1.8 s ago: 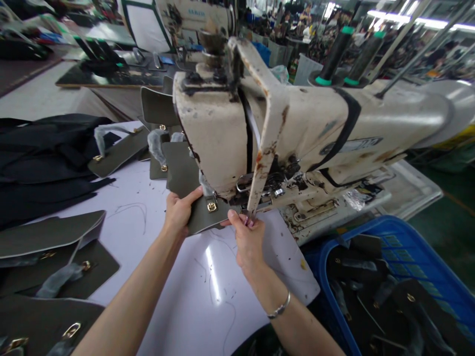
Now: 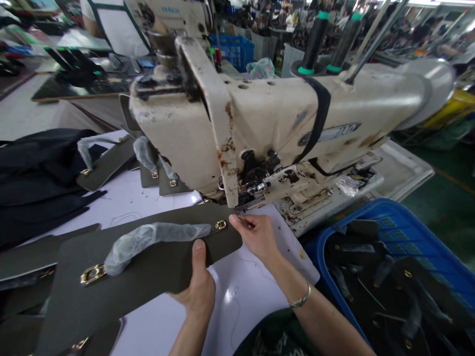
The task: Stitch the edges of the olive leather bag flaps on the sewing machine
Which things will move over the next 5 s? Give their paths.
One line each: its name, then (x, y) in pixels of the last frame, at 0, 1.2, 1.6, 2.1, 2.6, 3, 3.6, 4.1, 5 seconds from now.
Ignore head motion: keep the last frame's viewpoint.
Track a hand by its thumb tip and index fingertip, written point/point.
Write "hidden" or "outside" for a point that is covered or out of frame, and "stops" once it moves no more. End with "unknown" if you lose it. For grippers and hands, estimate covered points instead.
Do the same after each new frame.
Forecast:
olive leather flap with wrapped handle: (148, 259) (208, 237) (198, 242) (198, 242) (198, 242) (198, 242) (208, 236) stops
olive leather flap with wrapped handle: hidden (185, 209) (161, 209) (134, 210) (150, 206) (121, 118) stops
pink thread snips: (246, 222) (249, 215) (206, 246) (203, 215) (203, 212) (232, 228) (262, 221) (262, 218) (252, 228)
left hand: (200, 240)/(181, 241) (200, 209)/(208, 199) (180, 207)/(187, 196) (158, 216)/(167, 197) (157, 215)/(166, 200) (172, 163)/(163, 134) (236, 240)/(253, 246) (236, 235)/(243, 241) (237, 235)/(245, 244)
right hand: (231, 219)/(236, 234) (237, 214)/(240, 218) (198, 230)/(188, 235) (205, 206)/(189, 212) (206, 202)/(196, 209) (219, 228)/(216, 231) (245, 222)/(249, 232) (242, 226)/(241, 224) (241, 227)/(242, 237)

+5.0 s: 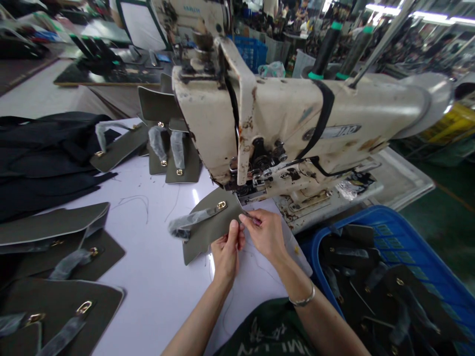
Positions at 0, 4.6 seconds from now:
olive leather flap with wrapped handle: (210, 224) (223, 255)
pink thread snips: (252, 218) (247, 201)
left hand: (237, 223)/(244, 232) (228, 198)/(236, 203)
right hand: (242, 215)/(242, 225) (230, 197)/(230, 203)

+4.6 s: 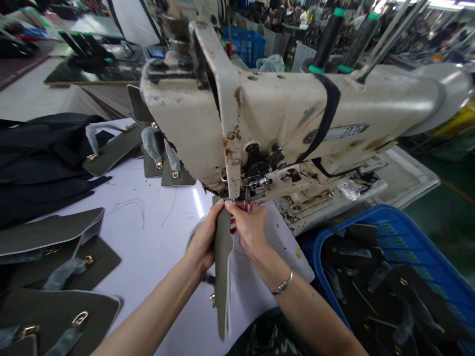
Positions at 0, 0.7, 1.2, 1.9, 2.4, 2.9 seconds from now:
olive leather flap with wrapped handle: (222, 262) (244, 243) (240, 245) (239, 245) (241, 245) (237, 244)
pink thread snips: (246, 206) (250, 201) (256, 212) (259, 216) (261, 221) (261, 213)
left hand: (225, 202)/(234, 207) (226, 200)/(236, 199) (183, 254)/(188, 246) (238, 231)/(235, 227) (235, 227)/(233, 222) (235, 224)/(239, 224)
right hand: (227, 202)/(227, 208) (228, 207)/(233, 207) (232, 219)/(239, 224) (236, 222)/(235, 222) (244, 225)/(241, 218) (243, 222)/(250, 236)

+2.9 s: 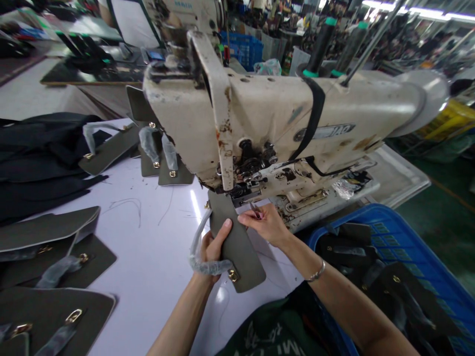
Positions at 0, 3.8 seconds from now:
olive leather flap with wrapped handle: (233, 240) (214, 221)
pink thread snips: (256, 211) (246, 200)
right hand: (238, 218)/(245, 232) (230, 197)/(233, 209)

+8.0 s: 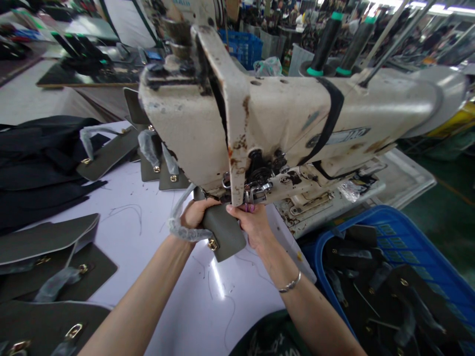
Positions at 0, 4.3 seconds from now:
right hand: (226, 207)/(232, 206) (235, 210)/(241, 216)

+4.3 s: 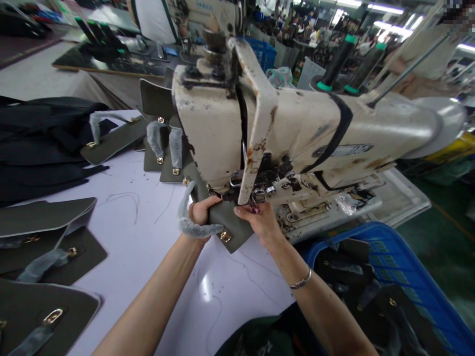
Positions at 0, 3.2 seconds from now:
olive leather flap with wrapped handle: (219, 213) (184, 201)

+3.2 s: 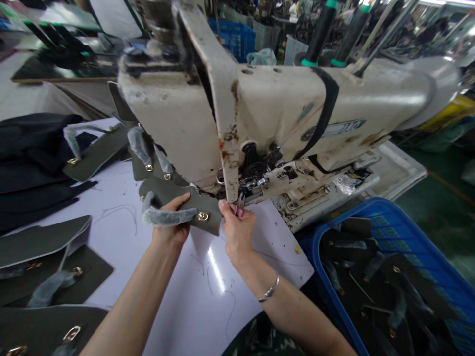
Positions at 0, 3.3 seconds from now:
olive leather flap with wrapped handle: (180, 206) (175, 221)
left hand: (190, 198)/(189, 194) (218, 202)/(211, 208)

